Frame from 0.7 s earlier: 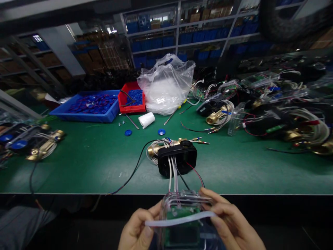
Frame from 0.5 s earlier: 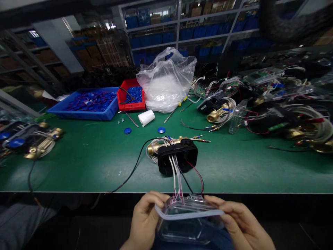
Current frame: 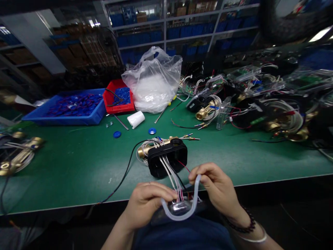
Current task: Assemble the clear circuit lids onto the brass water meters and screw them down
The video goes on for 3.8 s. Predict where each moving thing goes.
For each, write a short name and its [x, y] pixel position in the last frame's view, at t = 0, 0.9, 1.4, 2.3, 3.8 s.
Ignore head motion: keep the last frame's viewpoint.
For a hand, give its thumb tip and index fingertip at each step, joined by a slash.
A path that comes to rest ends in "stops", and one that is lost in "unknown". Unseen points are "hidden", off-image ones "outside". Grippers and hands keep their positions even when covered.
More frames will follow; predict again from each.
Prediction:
clear plastic circuit lid: [180, 210] [174, 195] [174, 195] [174, 195] [202, 211]
white rubber gasket ring: [181, 210] [171, 164] [171, 164] [156, 144] [162, 168]
brass water meter with black housing: [166, 157] [166, 157] [167, 157] [156, 145] [160, 161]
left hand: [166, 201]/[173, 203] [150, 162]/[150, 157] [153, 161]/[150, 151] [160, 127]/[161, 123] [141, 163]/[138, 156]
right hand: [200, 175]/[197, 177] [187, 152]/[185, 151] [184, 151]/[183, 141] [200, 149]/[188, 145] [210, 206]/[210, 223]

